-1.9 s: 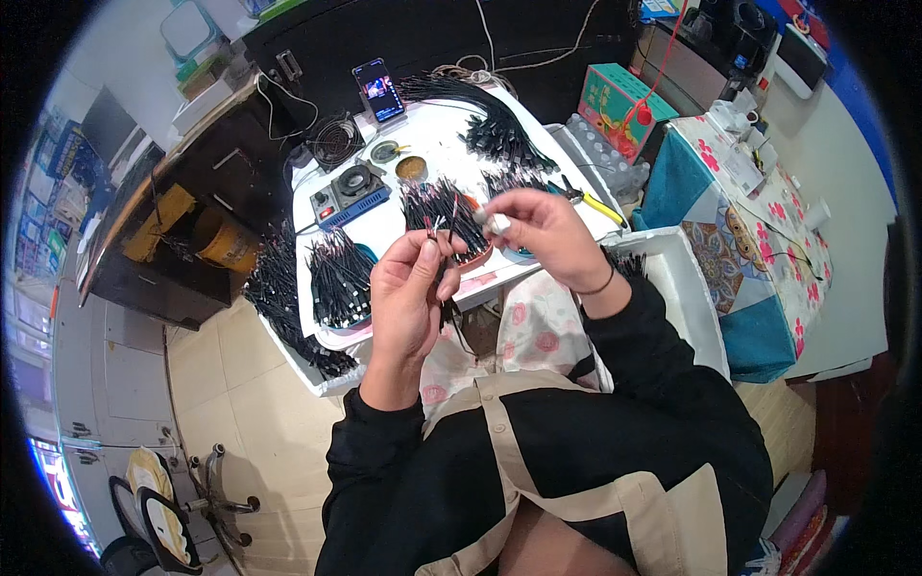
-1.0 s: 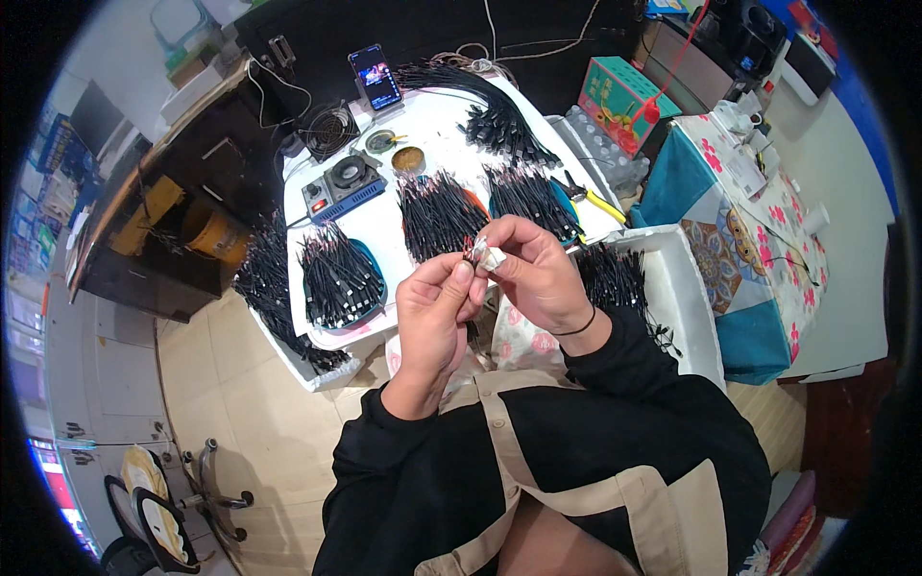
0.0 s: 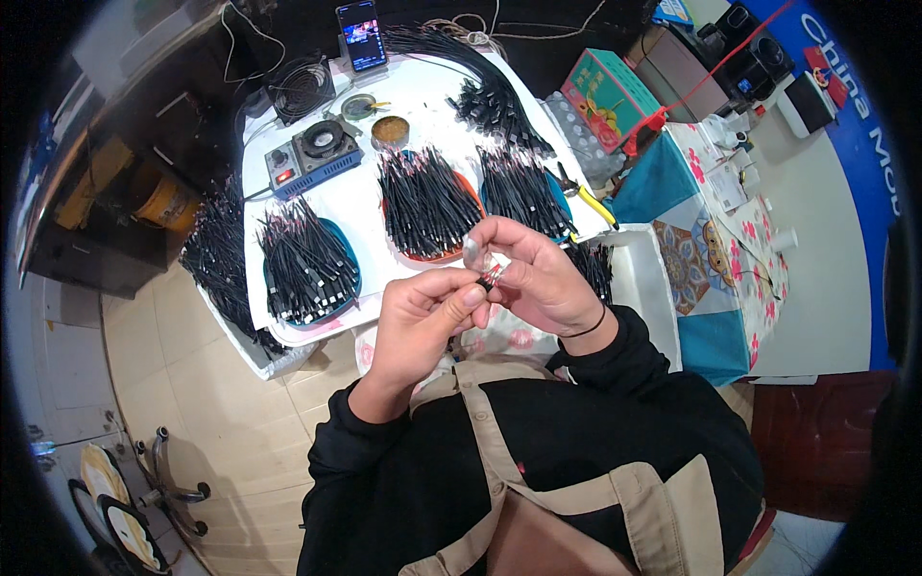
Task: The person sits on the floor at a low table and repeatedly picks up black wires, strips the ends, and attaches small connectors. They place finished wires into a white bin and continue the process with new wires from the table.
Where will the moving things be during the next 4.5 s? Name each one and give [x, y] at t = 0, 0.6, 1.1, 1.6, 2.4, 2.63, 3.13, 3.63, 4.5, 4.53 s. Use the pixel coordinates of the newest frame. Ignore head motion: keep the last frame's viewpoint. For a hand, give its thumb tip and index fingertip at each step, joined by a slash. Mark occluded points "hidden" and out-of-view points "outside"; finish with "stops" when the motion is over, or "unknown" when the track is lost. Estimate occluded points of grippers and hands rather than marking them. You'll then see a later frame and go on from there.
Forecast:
black multi-head cable bundle: [483, 284] [480, 284] [487, 322] [500, 322] [504, 326] [496, 334] [482, 357] [487, 357] [490, 354] [494, 354]
left hand: [478, 289]/[492, 285] [478, 288]/[489, 284] [486, 328]/[496, 329] [501, 331]/[501, 322] [499, 338]/[507, 317] [490, 349]/[497, 332] [471, 357]/[482, 346] [471, 351]/[485, 344] [487, 359]/[492, 348] [485, 358]/[491, 348]
right hand: [494, 262]/[475, 249] [509, 249]/[500, 266] [547, 290]/[540, 266] [535, 319]/[533, 308] [519, 325]/[520, 330] [524, 330]/[509, 330] [509, 341]/[510, 328] [510, 351]/[509, 335] [515, 357]/[511, 344] [514, 356]/[508, 348]

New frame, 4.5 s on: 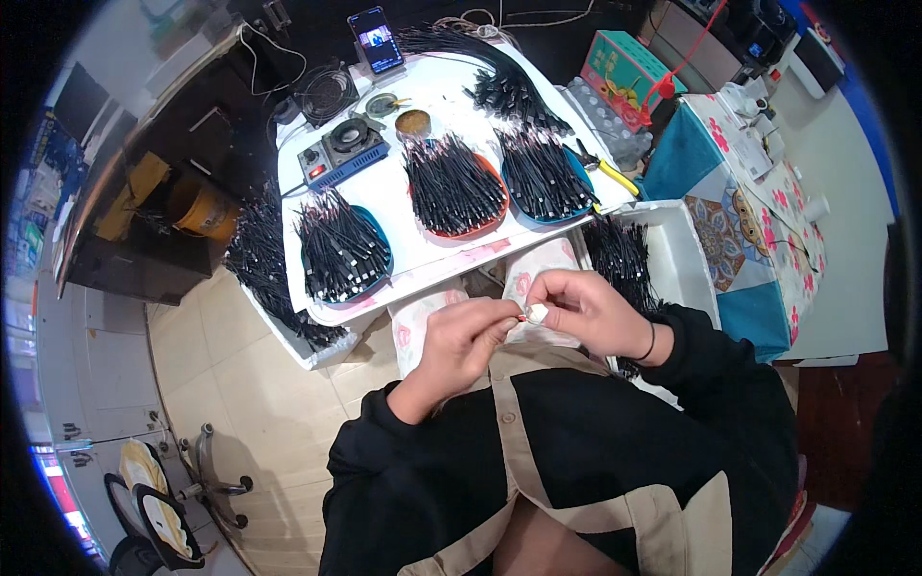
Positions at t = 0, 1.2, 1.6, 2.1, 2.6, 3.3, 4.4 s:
black multi-head cable bundle: [516, 317] [504, 318] [495, 308] [469, 253] [373, 232] [372, 234] [335, 256]
left hand: [508, 322]/[514, 312] [501, 321]/[511, 312] [491, 312]/[501, 301] [467, 227]/[475, 223] [406, 123]/[407, 118] [409, 127]/[408, 124] [329, 148]/[328, 147]
right hand: [535, 318]/[528, 310] [531, 323]/[528, 299] [517, 306]/[515, 289] [519, 241]/[513, 220] [513, 255]/[496, 234] [512, 255]/[496, 238] [505, 269]/[491, 256]

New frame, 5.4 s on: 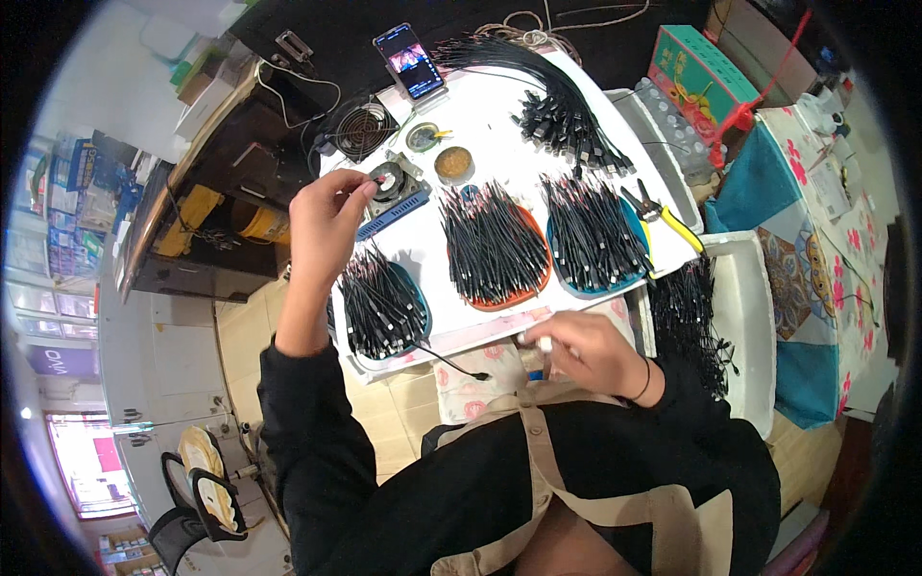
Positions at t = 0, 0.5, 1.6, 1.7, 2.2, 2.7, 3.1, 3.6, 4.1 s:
black multi-head cable bundle: [377, 305] [624, 320] hidden hidden hidden hidden hidden hidden hidden
bunch of short black cables: hidden hidden hidden hidden [345, 285] [420, 354] [454, 354] [450, 366] [455, 372]
left hand: [370, 187]/[370, 190] [627, 335]/[631, 270] [370, 278]/[356, 288] [370, 277]/[358, 287] [345, 282]/[344, 284] [398, 304]/[413, 294] [426, 332]/[438, 315] [445, 343]/[451, 329] [446, 351]/[459, 339]
right hand: [551, 350]/[532, 329] [642, 385]/[633, 358] [715, 266]/[720, 272] [672, 262]/[675, 265] [515, 234]/[526, 232] [493, 280]/[497, 272] [467, 352]/[469, 342] [465, 335]/[461, 320] [463, 348]/[457, 334]

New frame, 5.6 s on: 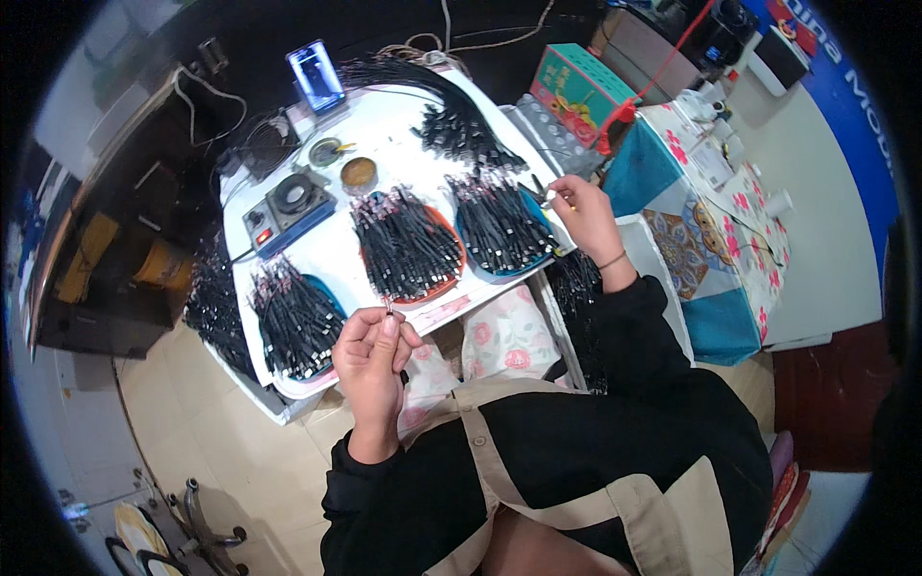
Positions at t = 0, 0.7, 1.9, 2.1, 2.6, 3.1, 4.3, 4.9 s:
bunch of short black cables: [393, 323] [428, 302] [434, 341] [424, 339] [411, 314] [370, 291] [387, 313] [409, 321]
long black USB cable: hidden hidden hidden hidden hidden hidden [480, 103] [384, 289]
left hand: [391, 319]/[397, 313] [414, 280]/[416, 261] [423, 326]/[436, 318] [416, 317]/[432, 316] [408, 319]/[420, 317] [366, 291]/[380, 296] [370, 272]/[390, 270] [386, 297]/[408, 297]
right hand: [549, 194]/[550, 187] [460, 266]/[461, 255] [439, 309]/[425, 299] [437, 304]/[419, 296] [409, 263]/[391, 254] [357, 90]/[334, 93] [455, 50]/[460, 60] [454, 333]/[451, 319]

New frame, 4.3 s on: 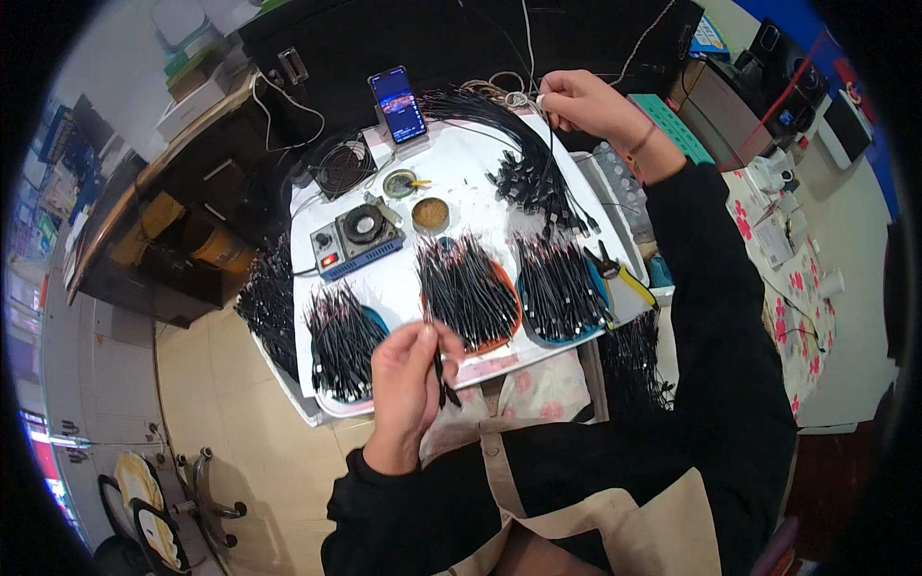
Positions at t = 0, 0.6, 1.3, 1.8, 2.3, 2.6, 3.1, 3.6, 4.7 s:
bunch of short black cables: [438, 367] [457, 390] [474, 395] [499, 399] [498, 386] [500, 387] [507, 398] [508, 393] [492, 390]
long black USB cable: [558, 166] [439, 360] [472, 402] [483, 462] [481, 452] hidden hidden hidden hidden
left hand: [429, 327]/[447, 328] [440, 367]/[460, 369] [470, 397]/[480, 377] [494, 398]/[511, 389] [491, 385]/[506, 378] [497, 387]/[512, 385] [508, 409]/[520, 402] [505, 399]/[521, 392] [493, 396]/[507, 394]
right hand: [538, 107]/[542, 117] [497, 392]/[496, 378] [495, 392]/[499, 381] [527, 377]/[518, 364] [522, 373]/[510, 363] [516, 371]/[506, 362] [509, 386]/[500, 373] [511, 381]/[504, 367] [514, 354]/[513, 359]

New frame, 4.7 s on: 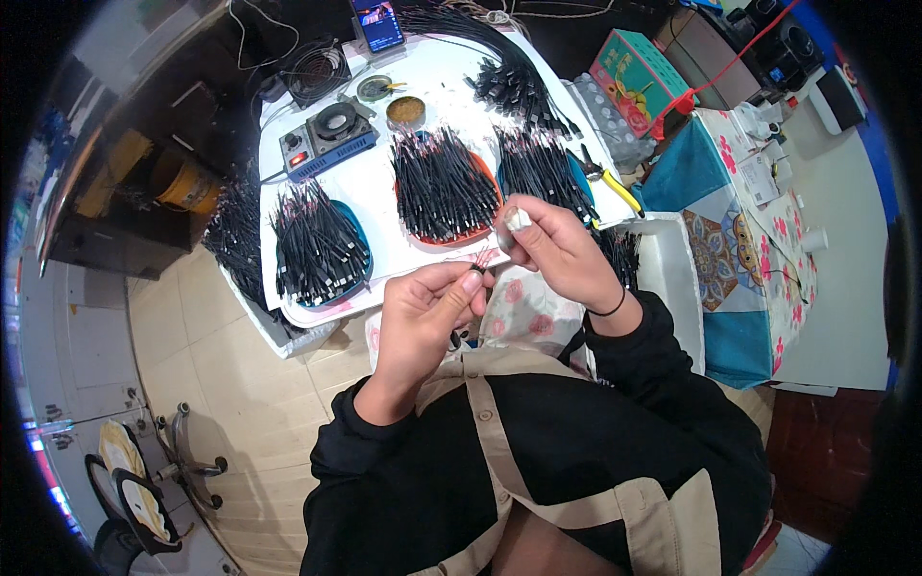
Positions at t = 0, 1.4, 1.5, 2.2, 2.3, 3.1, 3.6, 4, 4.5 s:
bunch of short black cables: [475, 271] [501, 304] [500, 306] [501, 310] [495, 318] [481, 329] stops
left hand: [476, 277]/[492, 277] [480, 333]/[500, 298] [486, 333]/[502, 297] [479, 332]/[498, 304] [481, 330]/[491, 305] [477, 336]/[487, 325] [471, 333]/[484, 319] [490, 344]/[499, 328] [484, 332]/[493, 322]
right hand: [500, 226]/[498, 236] [522, 307]/[515, 306] [523, 309]/[515, 306] [512, 308]/[509, 321] [518, 316]/[511, 320] [515, 325]/[507, 310] [526, 325]/[508, 313] [523, 332]/[514, 322] [519, 327]/[511, 309]

